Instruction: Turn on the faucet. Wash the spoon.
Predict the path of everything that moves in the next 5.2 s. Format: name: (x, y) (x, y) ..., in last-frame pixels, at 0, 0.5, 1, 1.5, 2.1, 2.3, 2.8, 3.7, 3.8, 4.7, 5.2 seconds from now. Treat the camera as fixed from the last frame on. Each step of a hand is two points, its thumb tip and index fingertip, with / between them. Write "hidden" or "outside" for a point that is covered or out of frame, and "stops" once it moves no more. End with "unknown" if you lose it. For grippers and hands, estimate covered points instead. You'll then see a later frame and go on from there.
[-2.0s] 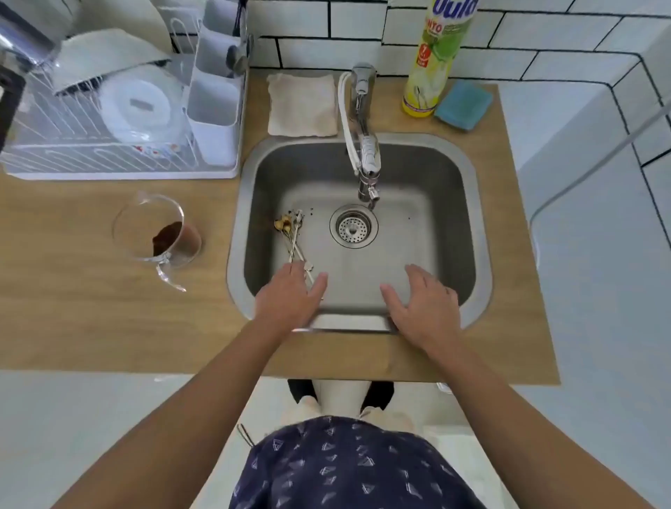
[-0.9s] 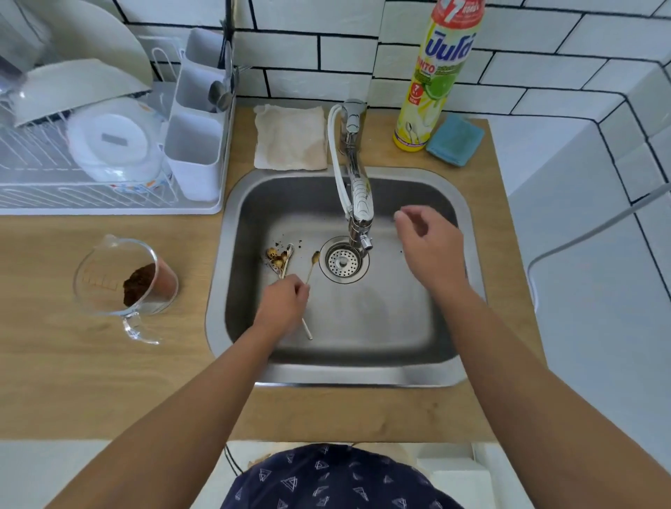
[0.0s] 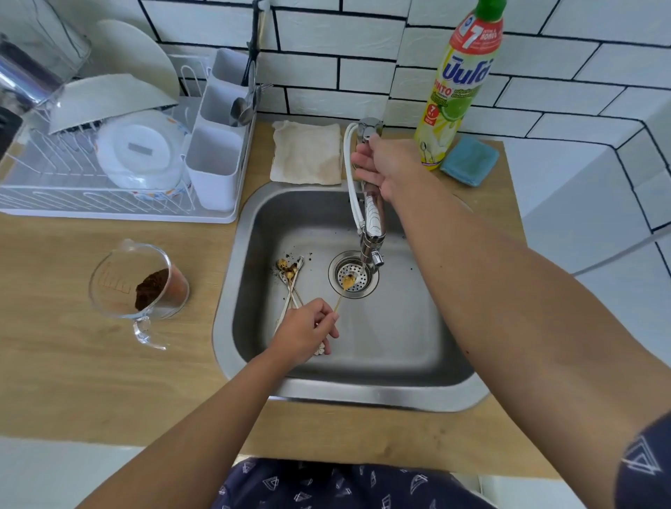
left hand: (336, 314)/(333, 323) (336, 314)/(333, 324) (342, 317)/(338, 324) (345, 311)/(343, 319) (345, 308)/(342, 316) (345, 308)/(343, 316) (344, 305)/(343, 314) (335, 303)/(339, 319) (336, 303)/(340, 318) (336, 300)/(340, 316) (338, 310)/(339, 324)
right hand: (370, 140)/(361, 148) (410, 155)/(401, 161) (342, 290)/(349, 279) (357, 278)/(352, 278) (359, 274)/(352, 275) (354, 276)/(352, 275) (354, 275)/(352, 268) (349, 280)/(352, 280) (351, 276)/(348, 280) (354, 274)/(353, 267) (359, 275)/(352, 272)

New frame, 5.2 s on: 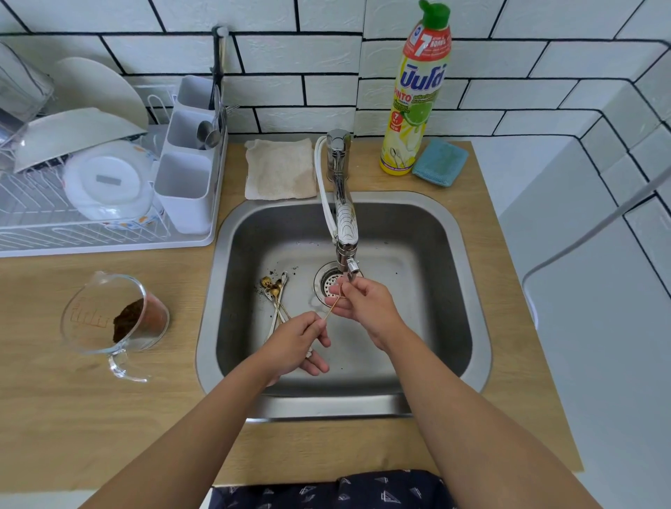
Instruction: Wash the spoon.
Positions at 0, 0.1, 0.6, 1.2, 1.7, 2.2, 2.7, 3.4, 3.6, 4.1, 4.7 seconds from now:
gold spoon with white flower handle: (327, 313) (327, 313) (328, 313) (328, 313) (363, 288) (373, 281) (373, 282) (373, 282) (373, 284) (376, 277) (371, 281)
left hand: (324, 322)/(327, 336) (324, 321)/(327, 336) (323, 322)/(326, 338) (323, 320)/(326, 337) (339, 299)/(346, 298) (346, 280)/(353, 283) (348, 280)/(353, 283) (353, 276)/(357, 279) (351, 277)/(355, 285) (352, 274)/(366, 282) (345, 281)/(349, 289)
right hand: (342, 284)/(335, 282) (336, 288)/(334, 280) (341, 287)/(335, 283) (341, 287)/(334, 282) (387, 273)/(385, 273) (380, 275)/(379, 275) (383, 276)/(380, 276) (384, 276)/(379, 276) (382, 278)/(379, 278) (389, 267)/(382, 273) (381, 272)/(376, 279)

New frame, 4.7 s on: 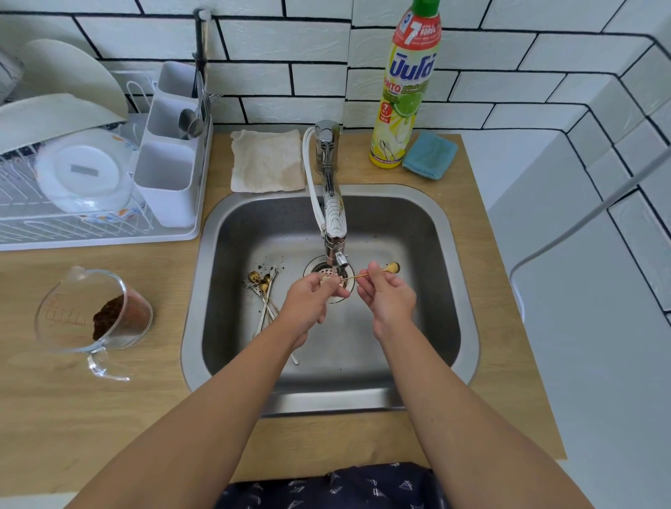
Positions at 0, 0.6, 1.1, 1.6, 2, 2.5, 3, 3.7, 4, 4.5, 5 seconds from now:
gold spoon with white flower handle: (361, 275) (362, 274) (361, 276) (361, 272) (357, 269) (357, 276) (359, 272) (338, 280) (333, 284) stops
left hand: (334, 275)/(338, 282) (332, 269)/(342, 277) (334, 278)/(344, 280) (346, 276)/(348, 277) (333, 272)/(337, 281) (334, 275)/(339, 293) (338, 275)/(341, 287) (326, 297)/(331, 308) (324, 304)/(327, 316) (317, 303)/(322, 316) (315, 299)/(318, 313)
right hand: (371, 266)/(366, 273) (372, 264)/(367, 270) (372, 264)/(367, 270) (366, 265)/(366, 264) (365, 260)/(363, 263) (363, 266)/(361, 270) (369, 263)/(363, 268) (336, 276)/(336, 275) (319, 298)/(321, 293) (325, 283)/(327, 280) (335, 269)/(333, 268)

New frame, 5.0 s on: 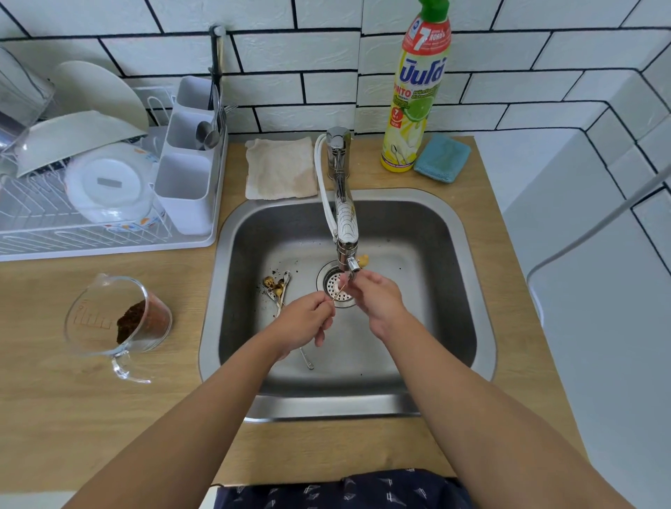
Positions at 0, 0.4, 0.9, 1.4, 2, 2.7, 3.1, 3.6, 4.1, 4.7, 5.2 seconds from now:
left hand: (328, 304)/(331, 318) (326, 308)/(327, 319) (329, 299)/(337, 314) (327, 305)/(329, 323) (332, 304)/(334, 324) (323, 308)/(322, 321) (330, 307)/(330, 320) (317, 317)/(310, 327) (318, 304)/(312, 315) (321, 316)/(314, 319) (327, 305)/(328, 318)
right hand: (348, 274)/(346, 273) (342, 278)/(343, 277) (325, 292)/(328, 291) (345, 277)/(346, 277) (349, 276)/(351, 274) (342, 276)/(340, 283) (347, 278)/(347, 279) (330, 293)/(333, 291) (329, 286)/(332, 286) (321, 295)/(325, 296) (343, 278)/(343, 278)

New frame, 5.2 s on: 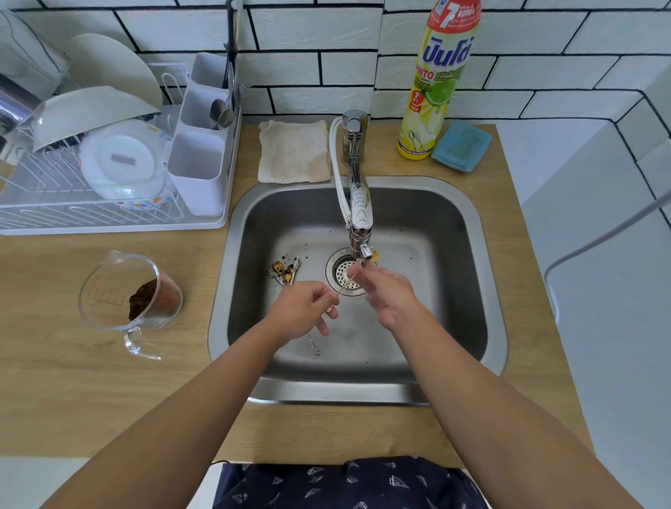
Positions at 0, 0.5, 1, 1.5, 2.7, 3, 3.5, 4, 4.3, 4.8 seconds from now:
gold spoon with white flower handle: (350, 282) (353, 281) (349, 280) (345, 281) (345, 288) (339, 290) (331, 294) (336, 295) (334, 298) (332, 300)
left hand: (336, 292)/(337, 305) (337, 294)/(339, 307) (329, 287)/(334, 301) (331, 293)/(329, 302) (339, 302)/(337, 327) (331, 296)/(325, 312) (322, 299)/(323, 317) (329, 298)/(328, 316) (330, 301)/(328, 320) (328, 305)/(326, 324)
right hand: (353, 266)/(353, 266) (336, 283)/(336, 288) (358, 261)/(362, 260) (334, 286)/(336, 285) (334, 292)/(335, 289) (354, 270)/(363, 260) (348, 277)/(341, 277) (358, 271)/(348, 276) (354, 270)/(346, 276) (351, 269)/(346, 268)

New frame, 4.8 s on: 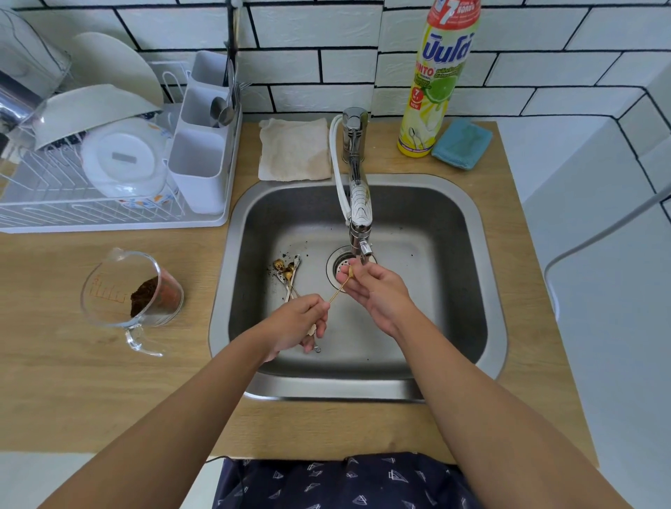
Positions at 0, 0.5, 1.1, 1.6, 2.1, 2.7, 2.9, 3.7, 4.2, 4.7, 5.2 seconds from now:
gold spoon with white flower handle: (332, 297) (342, 287) (383, 259) (385, 259) (380, 257) (354, 272) (335, 293) (334, 293) (390, 269) (390, 285) (393, 288)
left hand: (328, 301)/(327, 321) (335, 289)/(333, 308) (368, 270)/(368, 265) (355, 269)/(365, 265) (349, 255)/(352, 284) (340, 282)/(340, 291) (325, 308)/(325, 317) (323, 313)/(323, 315) (359, 304)/(340, 298) (281, 296)/(279, 297) (277, 292)/(277, 296)
right hand: (351, 267)/(346, 265) (353, 267)/(357, 259) (392, 251)/(390, 252) (392, 252)/(391, 253) (386, 247)/(384, 253) (358, 262)/(360, 262) (344, 272)/(347, 270) (345, 267)/(343, 270) (391, 251)/(385, 254) (387, 263)/(380, 268) (391, 261)/(381, 268)

